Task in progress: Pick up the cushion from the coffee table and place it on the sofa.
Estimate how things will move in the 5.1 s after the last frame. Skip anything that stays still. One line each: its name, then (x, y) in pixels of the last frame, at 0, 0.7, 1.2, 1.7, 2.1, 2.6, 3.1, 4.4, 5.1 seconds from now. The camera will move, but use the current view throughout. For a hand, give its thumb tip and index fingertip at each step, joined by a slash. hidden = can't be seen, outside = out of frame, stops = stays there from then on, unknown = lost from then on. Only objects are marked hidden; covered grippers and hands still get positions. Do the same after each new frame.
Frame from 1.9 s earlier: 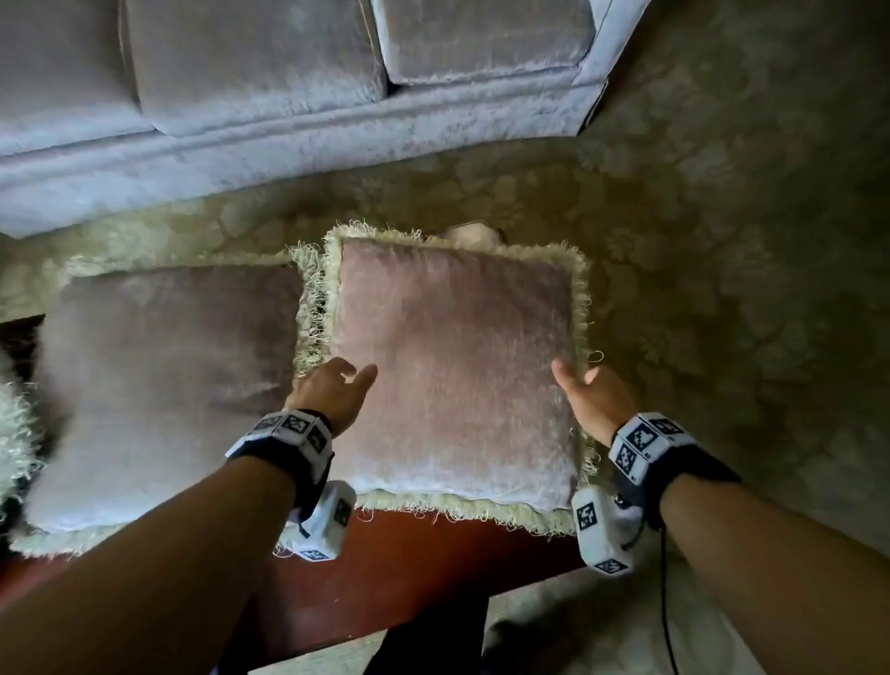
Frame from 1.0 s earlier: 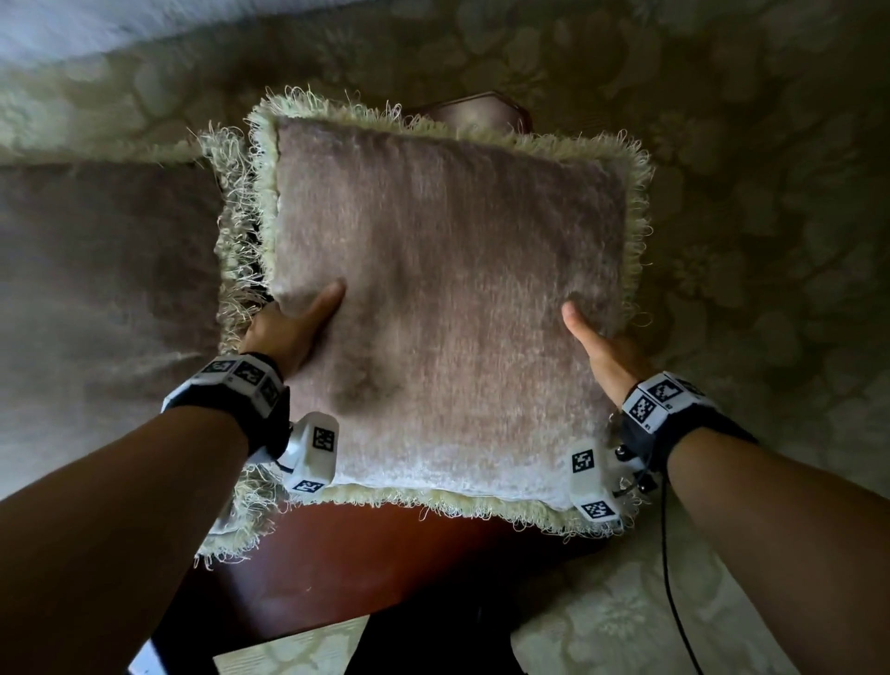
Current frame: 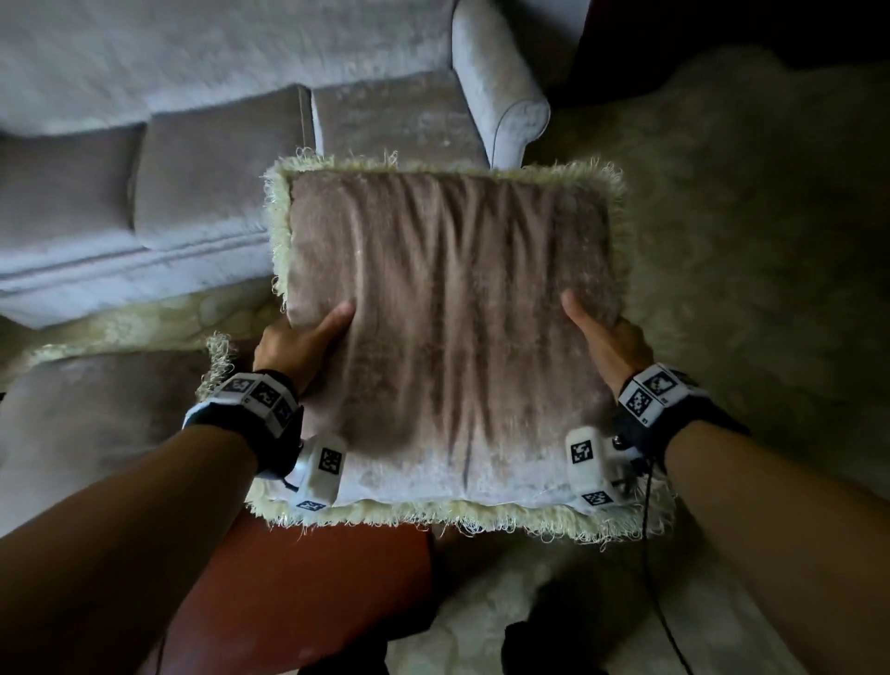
pink velvet fringed cushion: (452, 341) (587, 114) outside outside outside outside outside outside hidden
left hand: (356, 295)/(326, 323) (451, 52)/(402, 135) outside outside outside outside (342, 29)/(334, 36) outside outside/(25, 2)
right hand: (564, 288)/(585, 326) outside/(738, 55) outside outside outside outside outside/(427, 9) outside outside

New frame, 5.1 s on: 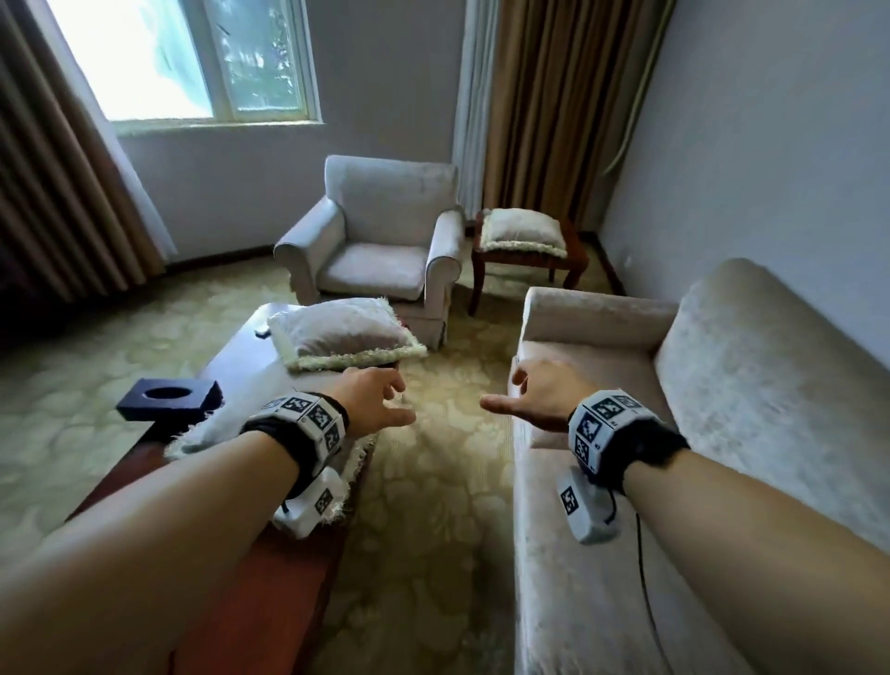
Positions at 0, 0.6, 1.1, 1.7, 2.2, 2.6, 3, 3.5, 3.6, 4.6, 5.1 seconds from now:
pink velvet fringed cushion: (264, 406) (264, 406) (264, 406) (264, 406) (264, 406) (278, 415) (275, 410) (242, 386) (249, 359) (540, 224) (641, 278)
left hand: (417, 416)/(402, 393) (311, 372)/(295, 364) (278, 352)/(258, 357) (256, 376)/(242, 386) (259, 438)/(241, 466) (266, 435)/(241, 485) (262, 447)/(250, 484) (211, 426)/(178, 459) (213, 398)/(177, 425) (496, 243)/(485, 231) (618, 280)/(615, 286)
right hand: (474, 397)/(513, 389) (370, 337)/(406, 343) (336, 301)/(367, 306) (274, 341)/(296, 338) (298, 378)/(324, 368) (298, 385)/(323, 388) (288, 378)/(319, 379) (263, 341)/(279, 330) (268, 318)/(287, 310) (577, 222)/(624, 238) (686, 313)/(769, 368)

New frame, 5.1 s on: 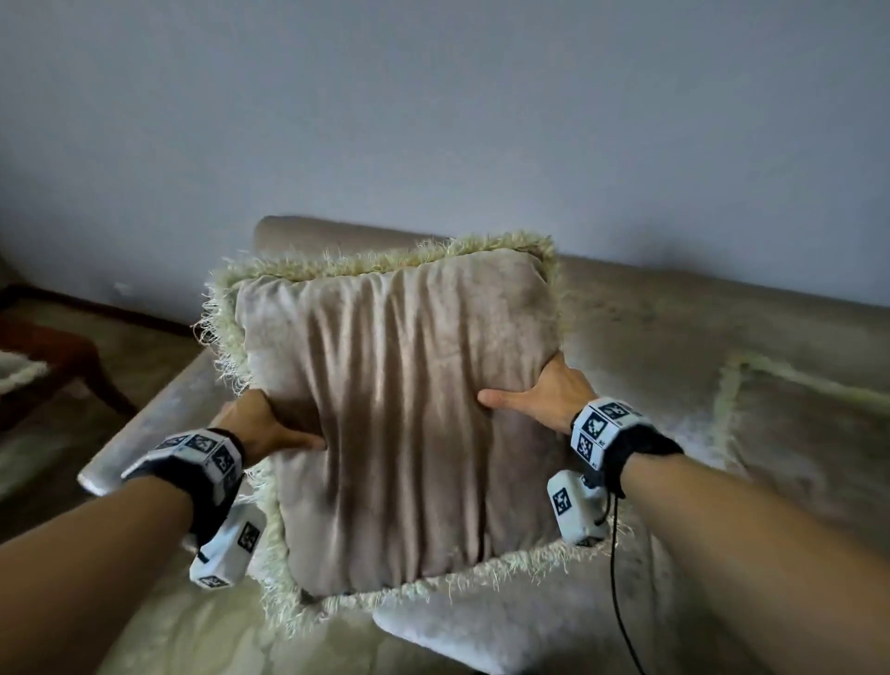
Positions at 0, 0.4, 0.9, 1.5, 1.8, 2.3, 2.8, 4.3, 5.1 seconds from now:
pink velvet fringed cushion: (403, 425) (519, 395) (543, 400) (543, 411) (552, 412) (586, 418) stops
left hand: (337, 436)/(316, 429) (485, 381)/(453, 373) (511, 391)/(484, 378) (503, 398)/(484, 391) (499, 381)/(476, 365) (390, 383)/(370, 373) outside outside outside
right hand: (474, 391)/(549, 350) (594, 372)/(643, 359) (593, 407)/(637, 395) (582, 415)/(610, 411) (573, 413)/(628, 426) (444, 359)/(468, 352) outside/(13, 521) outside outside

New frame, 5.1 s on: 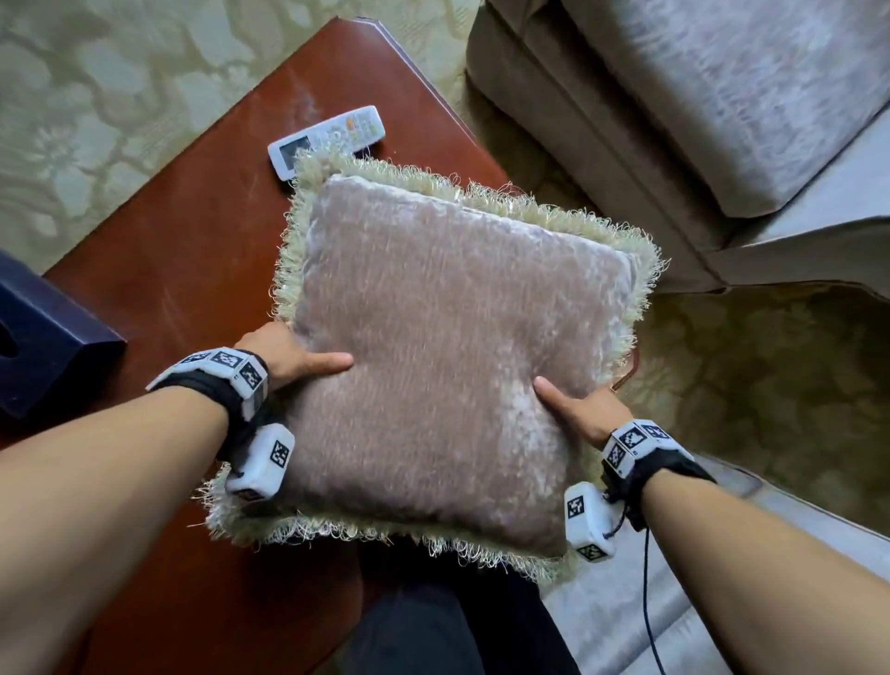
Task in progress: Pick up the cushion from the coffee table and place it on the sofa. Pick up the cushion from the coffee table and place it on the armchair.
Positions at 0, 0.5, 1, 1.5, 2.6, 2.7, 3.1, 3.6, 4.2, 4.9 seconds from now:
pink velvet fringed cushion: (445, 362) (433, 377) (709, 438) outside outside outside outside outside outside outside
left hand: (364, 359)/(311, 354) (383, 382)/(303, 376) outside/(798, 550) unknown
right hand: (528, 376)/(569, 402) (579, 410)/(595, 425) outside unknown

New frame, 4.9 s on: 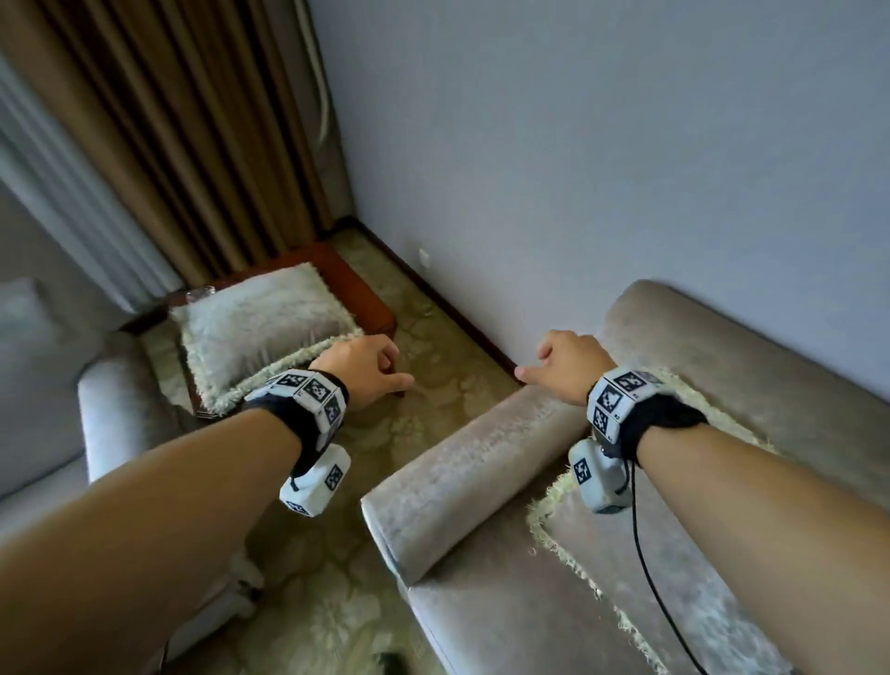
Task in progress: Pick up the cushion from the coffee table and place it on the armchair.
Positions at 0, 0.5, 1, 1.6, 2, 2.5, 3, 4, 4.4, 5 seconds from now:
pink velvet fringed cushion: (261, 328) (261, 328) (261, 328) (261, 328) (261, 328) (261, 328) (266, 322) (228, 288) (142, 293) outside
left hand: (417, 376)/(399, 357) (129, 353)/(126, 358) (93, 313)/(94, 339) (155, 241)/(152, 266) (170, 251)/(167, 274) (202, 280)/(194, 299) (224, 308)/(197, 324) (176, 276)/(159, 315) (69, 292)/(52, 335) outside
right hand: (515, 371)/(540, 365) (226, 328)/(276, 325) (192, 282)/(245, 298) (235, 225)/(272, 240) (234, 222)/(261, 229) (256, 249)/(277, 249) (282, 278)/(322, 285) (235, 247)/(259, 264) (141, 244)/(171, 260) outside

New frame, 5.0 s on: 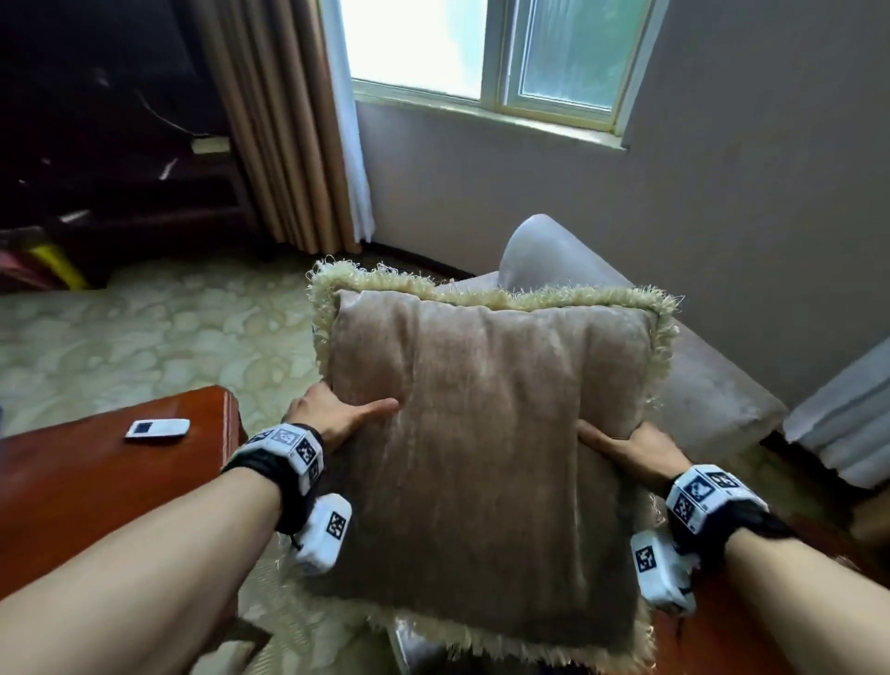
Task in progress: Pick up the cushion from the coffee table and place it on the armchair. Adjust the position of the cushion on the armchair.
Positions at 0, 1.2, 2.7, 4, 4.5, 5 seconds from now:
pink velvet fringed cushion: (484, 466) (275, 353) (501, 340) (519, 378) (511, 384) (511, 384)
left hand: (403, 395)/(352, 391) (163, 293)/(161, 304) (465, 284)/(468, 283) (492, 329)/(488, 323) (479, 305)/(486, 301) (452, 290)/(464, 283)
right hand: (572, 424)/(602, 427) (321, 310)/(387, 318) (512, 333)/(538, 381) (538, 386)/(552, 410) (504, 357)/(523, 378) (489, 350)/(514, 369)

